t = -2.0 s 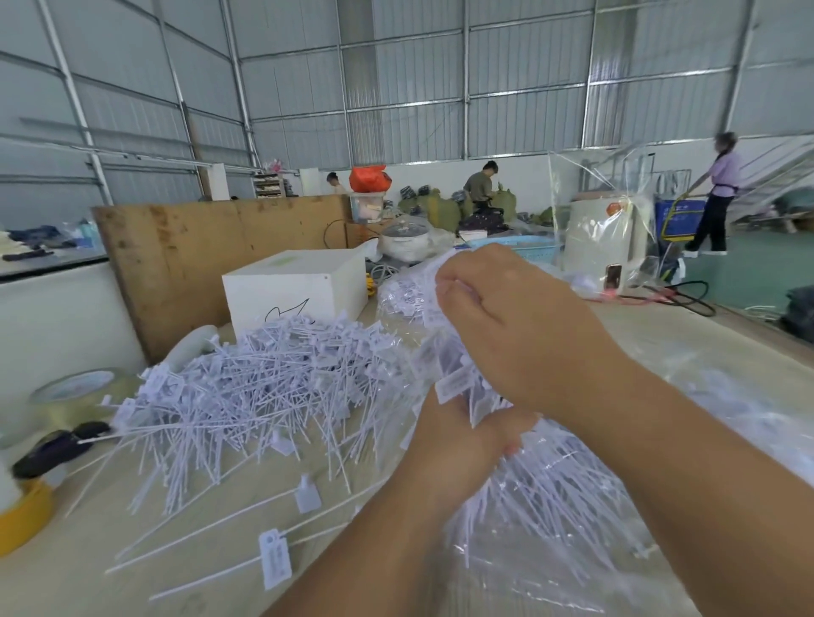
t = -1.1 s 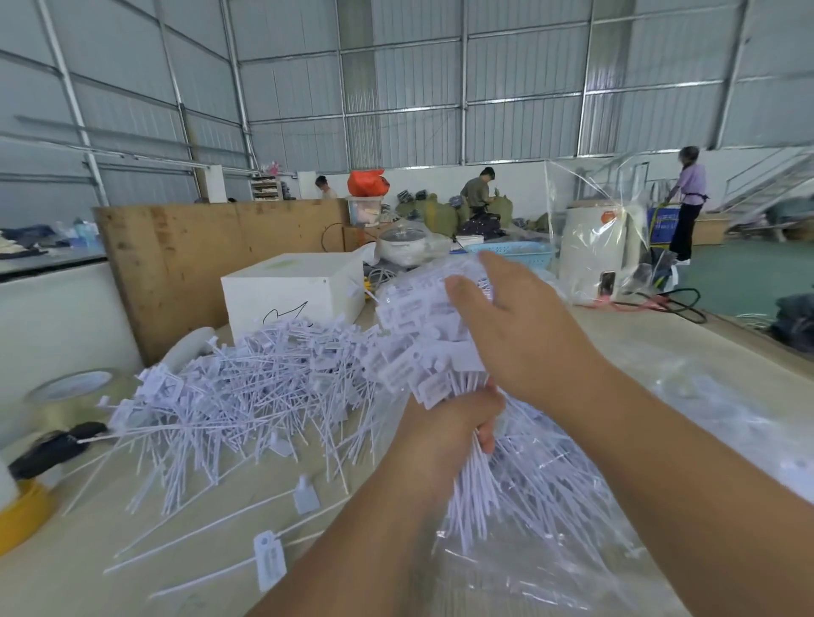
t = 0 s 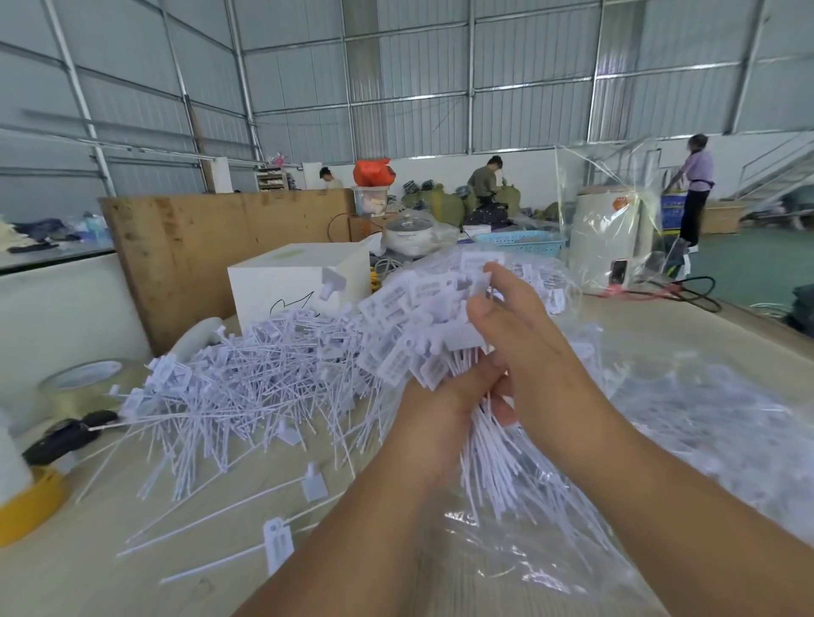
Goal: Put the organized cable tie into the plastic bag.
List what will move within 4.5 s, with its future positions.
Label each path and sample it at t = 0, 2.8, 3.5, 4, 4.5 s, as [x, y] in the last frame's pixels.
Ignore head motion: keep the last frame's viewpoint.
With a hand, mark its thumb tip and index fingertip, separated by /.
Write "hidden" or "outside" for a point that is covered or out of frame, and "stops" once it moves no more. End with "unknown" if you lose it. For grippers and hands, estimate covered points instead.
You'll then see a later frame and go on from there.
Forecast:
thick bundle of white cable ties: [452, 356] [512, 351] [536, 415] [505, 414] [508, 432]
clear plastic bag of cable ties: [642, 426] [642, 426] [664, 485] [690, 425] [692, 432]
left hand: [514, 367]/[511, 347] [590, 388]/[571, 359] [443, 322]/[452, 323] [483, 313]/[509, 331] [496, 316]/[518, 352]
right hand: [479, 305]/[480, 247] [537, 398]/[524, 424] [585, 471]/[595, 477] [510, 459]/[517, 421] [521, 457]/[512, 345]

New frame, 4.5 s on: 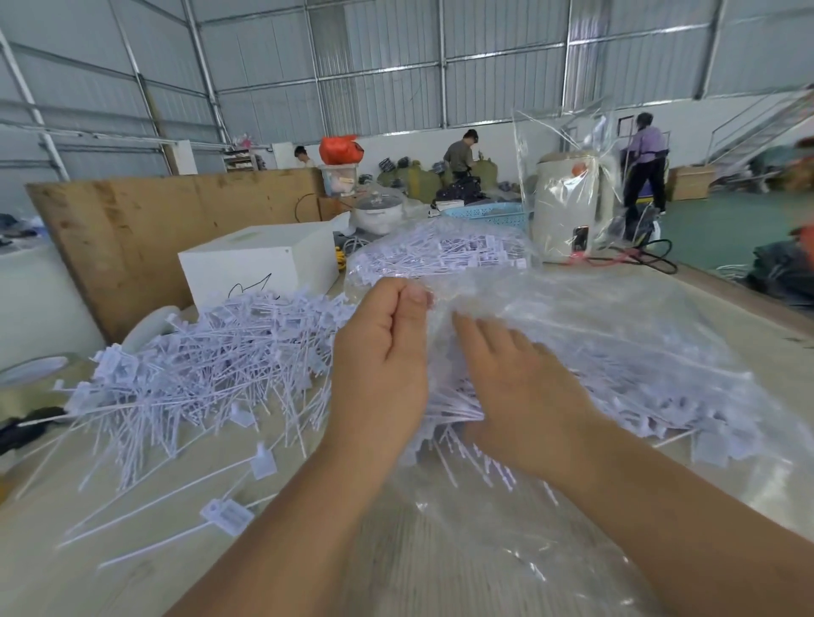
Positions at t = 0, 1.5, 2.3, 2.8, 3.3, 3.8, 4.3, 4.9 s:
thick bundle of white cable ties: [452, 397] [454, 342] [454, 342] hidden hidden hidden hidden hidden
clear plastic bag of cable ties: [604, 382] [571, 365] [599, 386] [564, 389] [538, 375] stops
medium bundle of white cable ties: hidden hidden hidden [239, 511] [295, 420] [312, 433] [328, 393] [338, 389]
left hand: [418, 281]/[439, 315] [453, 408]/[453, 418] [424, 378]/[426, 381] [249, 548]/[258, 505] [286, 407]/[299, 396] [279, 417]/[293, 415] [316, 414]/[293, 432] [343, 392]/[334, 413]
right hand: [466, 420]/[449, 312] [443, 436]/[465, 438] [450, 379]/[451, 384] [358, 450]/[373, 435] [312, 417]/[318, 417] [345, 423]/[355, 423] [357, 368]/[345, 346] [330, 346]/[339, 378]

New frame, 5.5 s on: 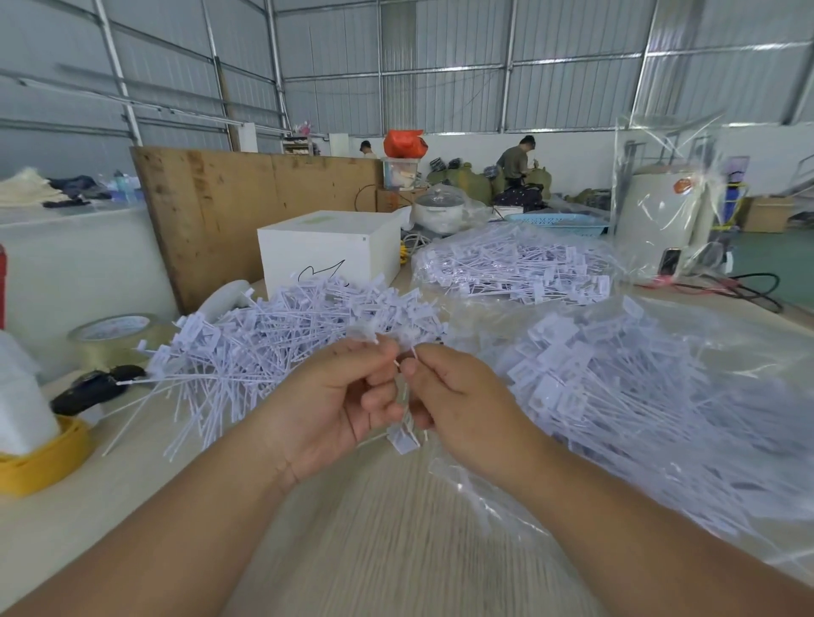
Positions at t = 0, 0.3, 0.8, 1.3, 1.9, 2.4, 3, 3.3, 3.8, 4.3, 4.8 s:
medium bundle of white cable ties: [410, 382] [459, 381] [445, 394] [446, 404] [500, 385] [485, 385] [494, 345] [516, 311] [660, 331] [638, 363] [627, 366]
left hand: [407, 346]/[394, 363] [387, 429]/[375, 425] [384, 367]/[378, 385] [369, 381]/[375, 391] [415, 379]/[400, 354] [436, 367]/[430, 353] [484, 364]/[502, 331] [483, 330]/[481, 290] [610, 348]/[582, 318] [584, 339]/[586, 338] [594, 143]/[574, 101]
right hand: [404, 359]/[405, 390] [438, 336]/[436, 351] [398, 388]/[433, 391] [395, 412]/[391, 418] [457, 351]/[458, 352] [435, 340]/[439, 369] [462, 311]/[443, 329] [488, 291]/[467, 315] [596, 376]/[594, 391] [566, 419]/[564, 409] [566, 446]/[547, 434]

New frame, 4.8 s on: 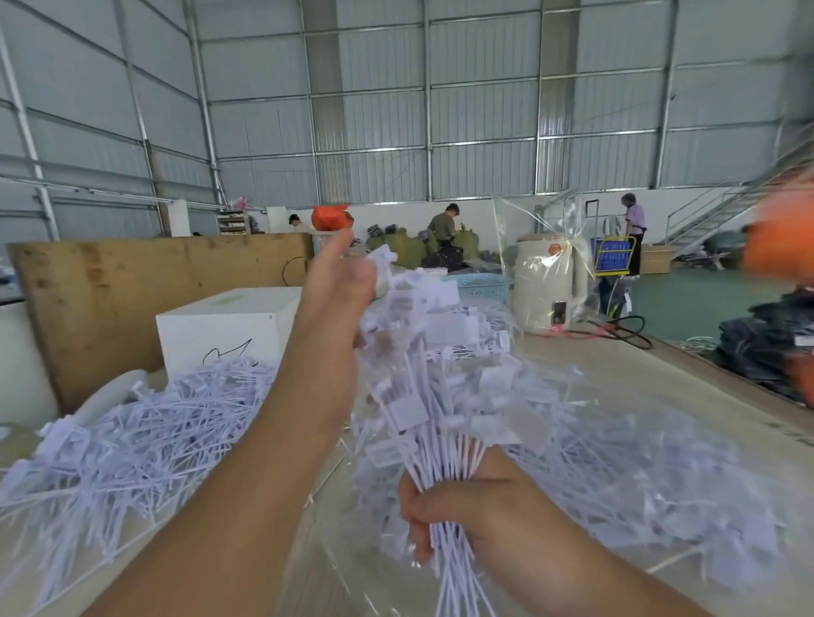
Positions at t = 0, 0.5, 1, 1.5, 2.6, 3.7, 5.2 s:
clear plastic bag of cable ties: [585, 490] [585, 490] [585, 490] [585, 490] [585, 490] [585, 490] [561, 478]
medium bundle of white cable ties: [439, 433] [462, 435] [490, 419] [483, 427] [423, 451] [475, 461] [483, 455]
left hand: [370, 253]/[371, 216] [435, 329]/[453, 317] [525, 436]/[414, 310] [508, 443]/[492, 445] [378, 320]/[396, 304] [476, 399]/[472, 361] [392, 370]/[404, 383]
right hand: [407, 517]/[396, 506] [394, 487]/[388, 479] [450, 475]/[462, 503] [441, 490]/[402, 482] [432, 514]/[451, 521] [507, 490]/[508, 491] [508, 484]/[516, 471]

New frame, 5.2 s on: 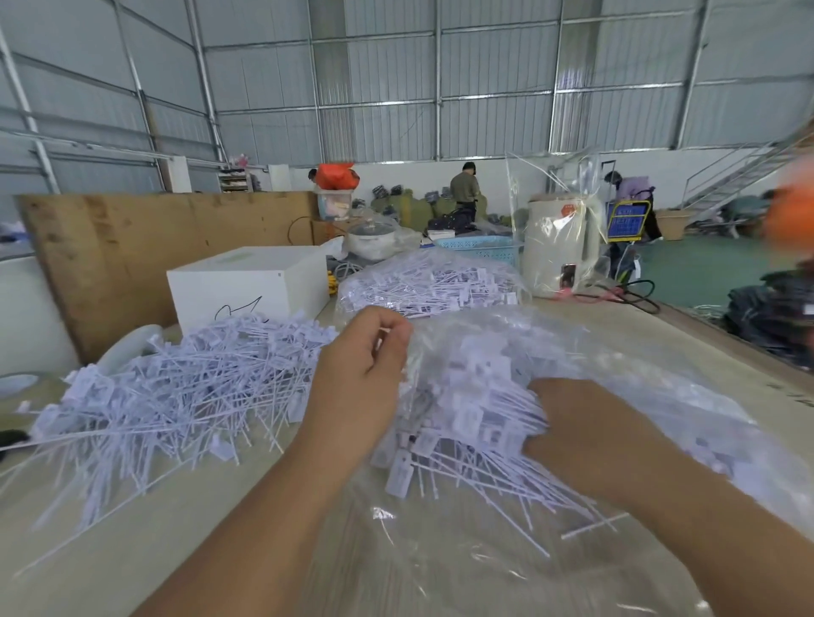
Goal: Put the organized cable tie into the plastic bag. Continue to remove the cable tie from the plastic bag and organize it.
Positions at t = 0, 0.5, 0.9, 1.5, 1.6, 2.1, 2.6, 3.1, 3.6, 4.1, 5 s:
clear plastic bag of cable ties: [566, 426] [586, 417] [585, 423] [586, 426] [587, 423] [587, 423] [579, 421] [575, 417] [556, 423] [468, 401] [468, 401]
medium bundle of white cable ties: [490, 407] [495, 386] [516, 376] [500, 374] [500, 374] hidden hidden hidden hidden hidden hidden
left hand: [403, 324]/[415, 337] [458, 337]/[466, 354] [510, 410]/[478, 412] [491, 485]/[462, 481] [486, 470]/[469, 459] [484, 436]/[495, 364] [464, 427]/[472, 407] [451, 408]/[445, 374] [306, 445]/[314, 452] [285, 406]/[310, 396] [324, 393]/[279, 373]
right hand: [513, 434]/[521, 422] [489, 400]/[496, 362] [515, 403]/[517, 387] [542, 418]/[537, 433] [513, 429]/[515, 440] [495, 434]/[520, 396] [472, 407]/[479, 364] [465, 398]/[478, 336] [434, 454]/[426, 432] [310, 391]/[315, 348] [340, 418]/[333, 419]

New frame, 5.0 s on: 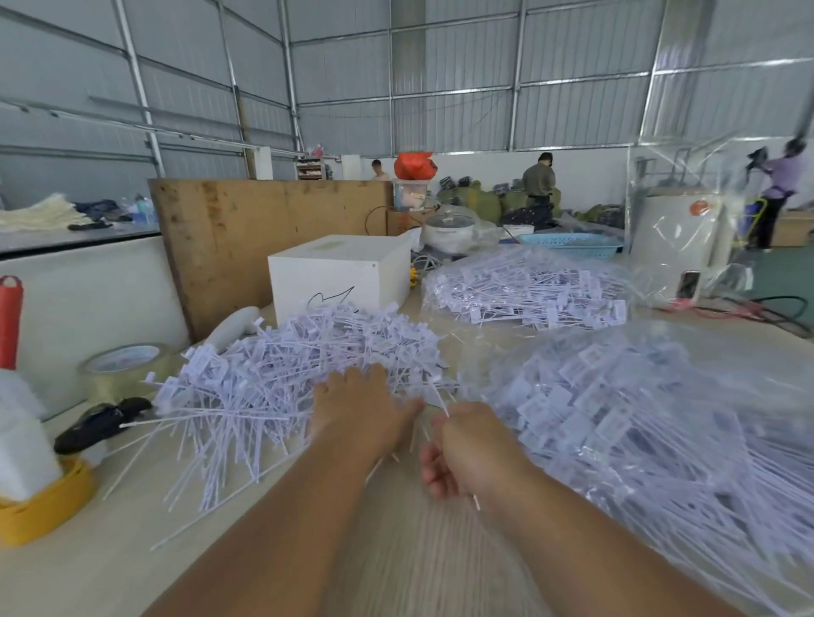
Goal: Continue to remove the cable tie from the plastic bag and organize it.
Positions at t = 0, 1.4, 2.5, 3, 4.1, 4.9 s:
small bundle of white cable ties: [448, 417] [429, 428] [426, 425] [420, 411] [427, 418] [397, 433]
left hand: [423, 395]/[374, 368] [449, 448]/[455, 404] [281, 272]/[312, 306] [396, 369]/[397, 390] [424, 412]/[436, 386] [432, 379]/[446, 393]
right hand: [441, 426]/[431, 424] [410, 411]/[398, 419] [399, 420]/[411, 416] [398, 402]/[385, 390] [410, 396]/[405, 386] [373, 441]/[367, 416]

